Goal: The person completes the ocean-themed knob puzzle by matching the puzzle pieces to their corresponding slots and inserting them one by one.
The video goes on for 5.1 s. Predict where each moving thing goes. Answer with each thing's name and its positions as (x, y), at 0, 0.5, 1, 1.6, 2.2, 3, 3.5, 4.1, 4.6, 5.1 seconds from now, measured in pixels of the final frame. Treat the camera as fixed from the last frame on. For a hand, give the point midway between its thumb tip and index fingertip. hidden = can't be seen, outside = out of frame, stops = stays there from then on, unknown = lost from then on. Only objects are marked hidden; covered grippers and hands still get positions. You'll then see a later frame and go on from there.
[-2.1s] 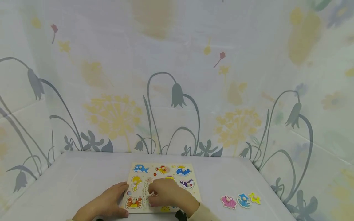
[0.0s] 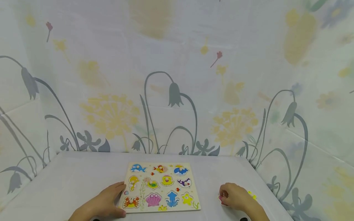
pink shell puzzle piece: (225, 199) (225, 199) (215, 197) (190, 195) (169, 197) (153, 200) stops
right hand: (222, 197) (225, 199) (215, 196) (189, 194) (168, 196) (152, 199) (151, 200) (152, 200) (165, 196) (195, 193)

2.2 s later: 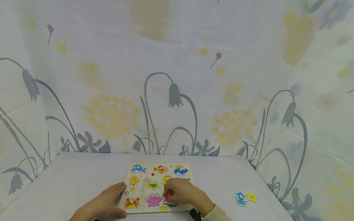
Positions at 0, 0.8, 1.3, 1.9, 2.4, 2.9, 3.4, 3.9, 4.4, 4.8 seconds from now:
pink shell puzzle piece: (169, 198) (154, 200) stops
right hand: (168, 196) (153, 199) (152, 200) (152, 200) (165, 196) (195, 193) (220, 190) (229, 193) (233, 193) (237, 196)

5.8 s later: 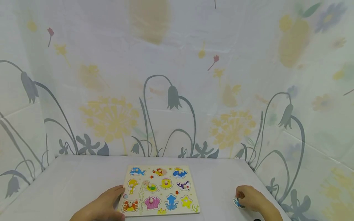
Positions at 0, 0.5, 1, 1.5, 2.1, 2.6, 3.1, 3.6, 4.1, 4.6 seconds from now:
blue squid puzzle piece: (239, 202) (228, 200) (213, 198) (194, 197) (177, 200) (172, 202) stops
right hand: (240, 199) (229, 198) (213, 196) (195, 193) (179, 197) (173, 200) (171, 200) (171, 200) (188, 195) (217, 193)

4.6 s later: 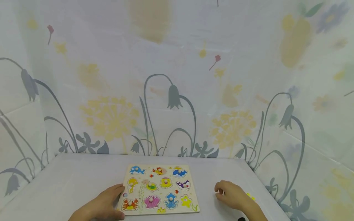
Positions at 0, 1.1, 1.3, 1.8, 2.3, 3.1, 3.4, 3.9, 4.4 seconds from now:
yellow starfish puzzle piece: (251, 197) hidden hidden (250, 197) (250, 198) (243, 196) (236, 195) (221, 194) (209, 191)
right hand: (217, 193) (240, 194) (243, 195) (248, 197) (250, 197) (244, 196) (237, 195) (222, 194) (208, 191)

